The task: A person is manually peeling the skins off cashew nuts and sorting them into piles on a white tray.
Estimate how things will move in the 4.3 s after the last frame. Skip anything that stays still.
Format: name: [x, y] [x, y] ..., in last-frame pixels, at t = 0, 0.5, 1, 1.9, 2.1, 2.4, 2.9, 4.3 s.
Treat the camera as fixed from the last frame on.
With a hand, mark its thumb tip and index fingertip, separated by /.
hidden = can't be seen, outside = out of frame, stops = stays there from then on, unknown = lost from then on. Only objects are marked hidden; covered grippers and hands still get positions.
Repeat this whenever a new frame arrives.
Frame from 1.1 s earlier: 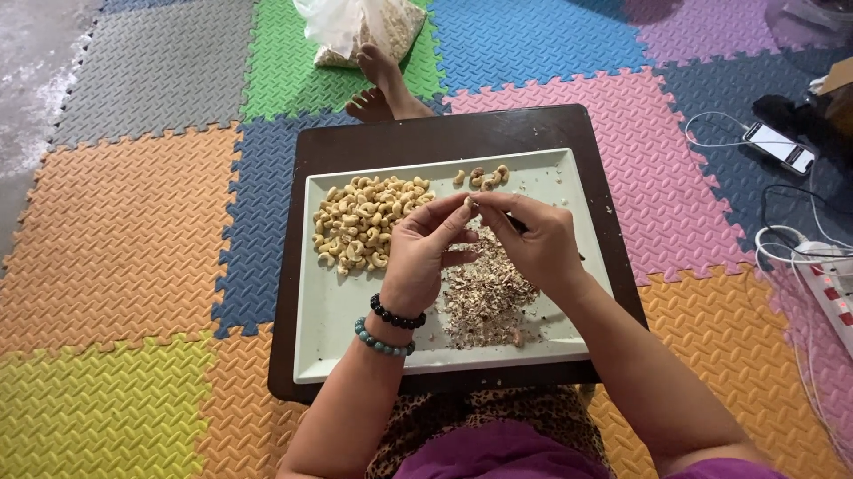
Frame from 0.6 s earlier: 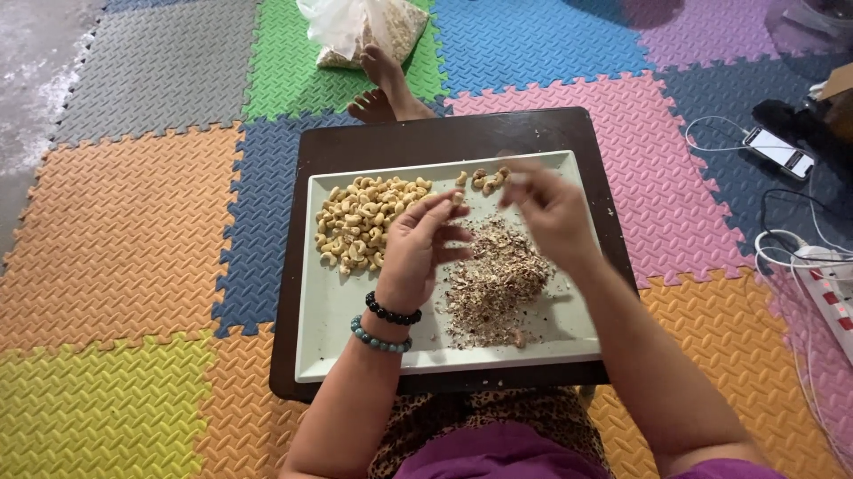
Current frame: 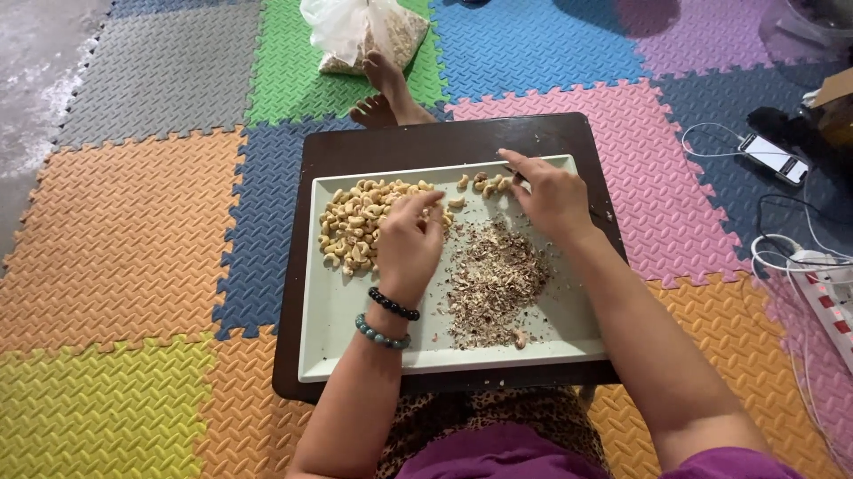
cashew nut with brown skin patches: hidden [498, 194] [475, 195] stops
small dark-handled knife: [518, 178] [516, 187] [523, 214] [587, 239] [519, 220] stops
left hand: [436, 208]/[442, 194] [455, 218]/[460, 201] [462, 214]/[463, 194] [469, 221]/[467, 199] [473, 217]/[469, 194] [472, 215]/[470, 192] stops
right hand: [516, 188]/[502, 151] [513, 196]/[494, 157] [490, 204]/[475, 187] [484, 212]/[474, 197] [486, 211]/[478, 190] [487, 213]/[479, 192] [492, 205]/[482, 184] [486, 210]/[477, 192]

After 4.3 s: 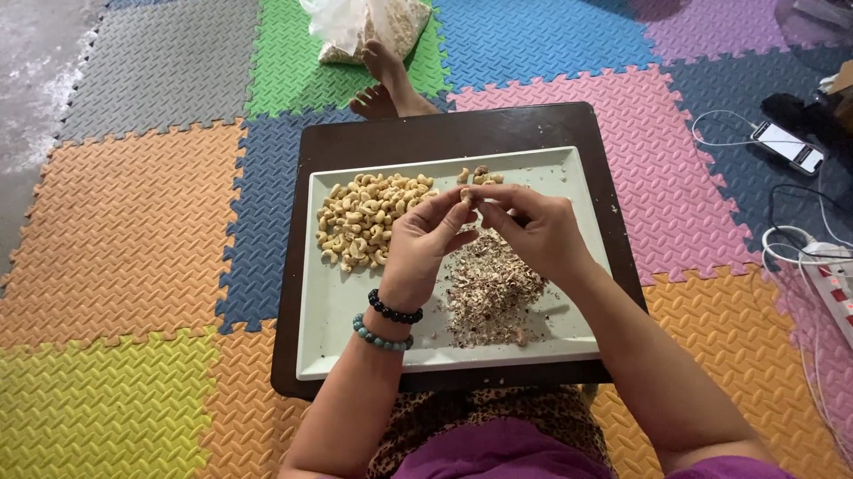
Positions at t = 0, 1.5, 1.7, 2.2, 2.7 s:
small dark-handled knife: [516, 216] [515, 220] [587, 236] [517, 220] [518, 217]

